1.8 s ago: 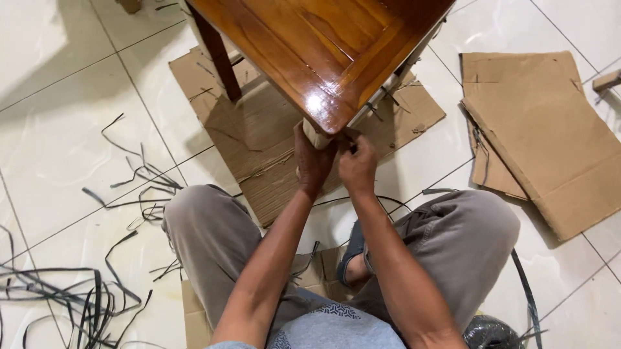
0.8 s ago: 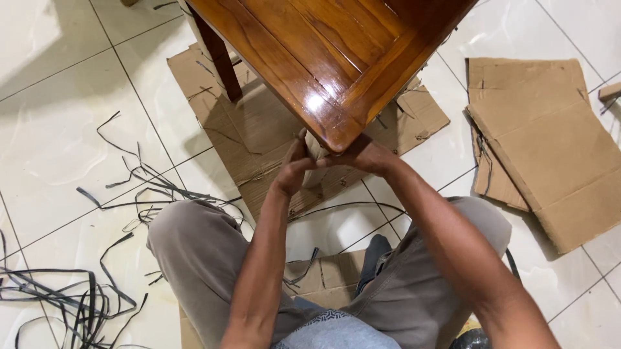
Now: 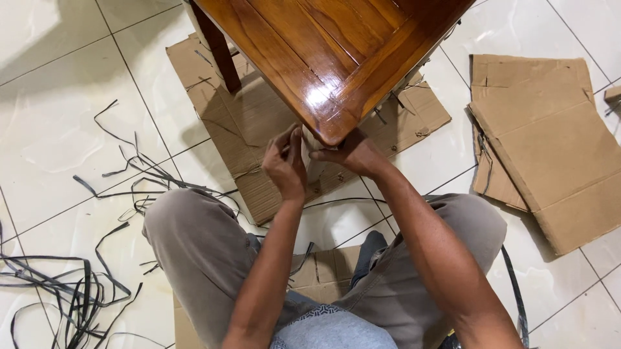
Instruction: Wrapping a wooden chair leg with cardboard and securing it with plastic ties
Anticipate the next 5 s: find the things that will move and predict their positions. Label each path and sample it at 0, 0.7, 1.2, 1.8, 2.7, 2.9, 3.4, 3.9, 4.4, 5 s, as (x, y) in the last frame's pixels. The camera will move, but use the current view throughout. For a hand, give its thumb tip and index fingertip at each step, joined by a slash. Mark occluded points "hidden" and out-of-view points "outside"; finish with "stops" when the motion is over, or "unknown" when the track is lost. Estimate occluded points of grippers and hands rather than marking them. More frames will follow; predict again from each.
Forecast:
short black plastic tie: hidden (315, 150) (318, 153) (316, 157) stops
left hand: (300, 131)/(298, 129) (304, 147)/(306, 151) (309, 150)/(309, 152) (305, 156)/(308, 160) (312, 171)/(313, 170) (312, 172)/(314, 173) (316, 174)/(316, 173) (310, 172)/(311, 167) (305, 167)/(312, 168) (312, 168)/(318, 170)
right hand: (310, 158)/(318, 136) (314, 157)/(333, 146) (332, 156)/(333, 157) (329, 159)/(330, 157) (314, 160)/(319, 152) (312, 164)/(319, 155) (309, 163)/(317, 156) (311, 160)/(318, 152) (311, 163)/(319, 157) (320, 175)/(321, 167)

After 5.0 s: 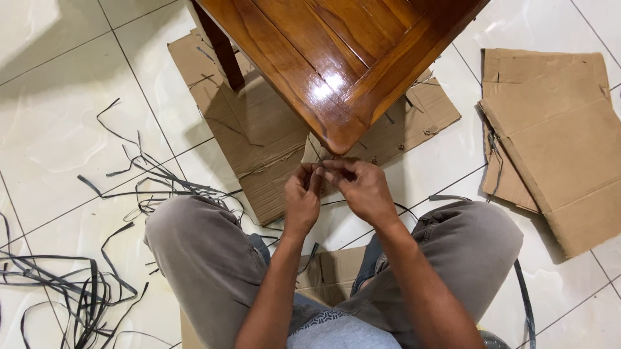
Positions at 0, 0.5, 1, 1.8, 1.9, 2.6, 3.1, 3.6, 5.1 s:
right hand: (326, 176)/(327, 167) (336, 180)/(332, 174) (335, 188)/(329, 185) (324, 180)/(323, 169) (326, 179)/(323, 173) (329, 176)/(320, 171) (324, 173)/(320, 171) (324, 170)/(325, 170) (328, 170)/(326, 167)

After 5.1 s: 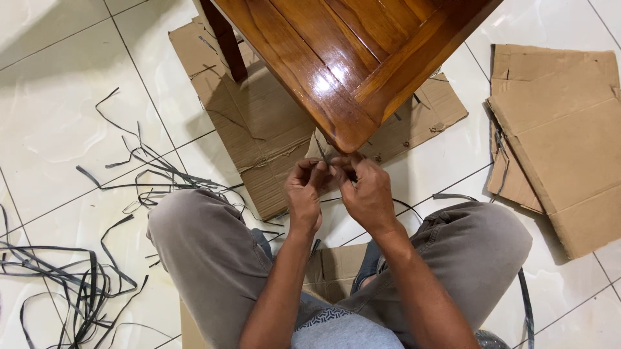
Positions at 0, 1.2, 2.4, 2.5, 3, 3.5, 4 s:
right hand: (335, 166)/(333, 164) (341, 167)/(344, 171) (357, 167)/(350, 170) (356, 169)/(348, 168) (354, 169)/(344, 164) (333, 175)/(332, 170) (323, 178)/(321, 179)

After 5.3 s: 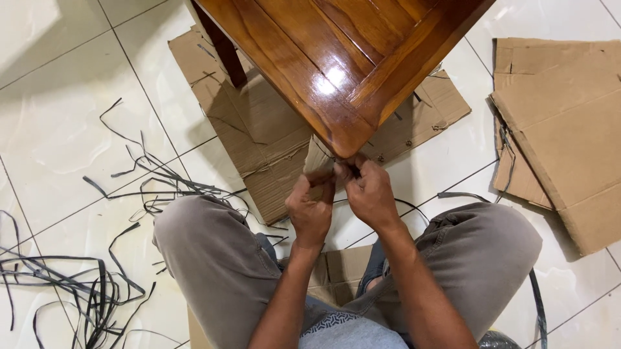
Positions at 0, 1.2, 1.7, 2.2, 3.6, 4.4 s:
short black plastic tie: (333, 160) (323, 160) (325, 155) (329, 153) (319, 156) (320, 152)
left hand: (332, 176)/(332, 174) (323, 163)/(329, 164) (324, 162)/(326, 164) (325, 163)/(331, 163) (321, 168)/(322, 164) (315, 156)/(318, 153)
right hand: (338, 166)/(342, 171) (334, 168)/(328, 165) (335, 167)/(331, 164) (337, 163)/(341, 165) (329, 172)/(327, 165) (340, 169)/(344, 167)

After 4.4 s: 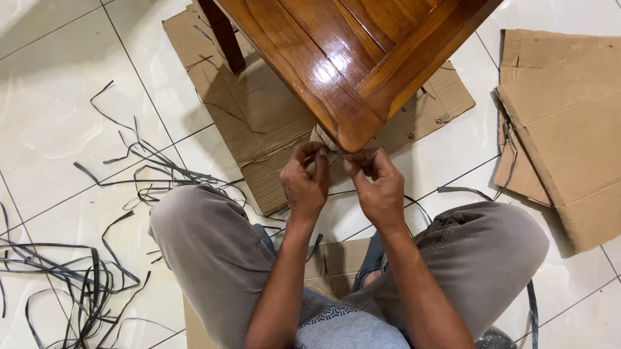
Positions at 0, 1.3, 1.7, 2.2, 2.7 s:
left hand: (321, 151)/(323, 148) (316, 150)/(321, 153) (330, 163)/(328, 162) (333, 169)/(333, 166) (333, 179)/(331, 177)
right hand: (346, 165)/(351, 163) (345, 179)/(344, 180) (339, 188)/(338, 187) (328, 199)/(329, 198) (325, 209)/(328, 208)

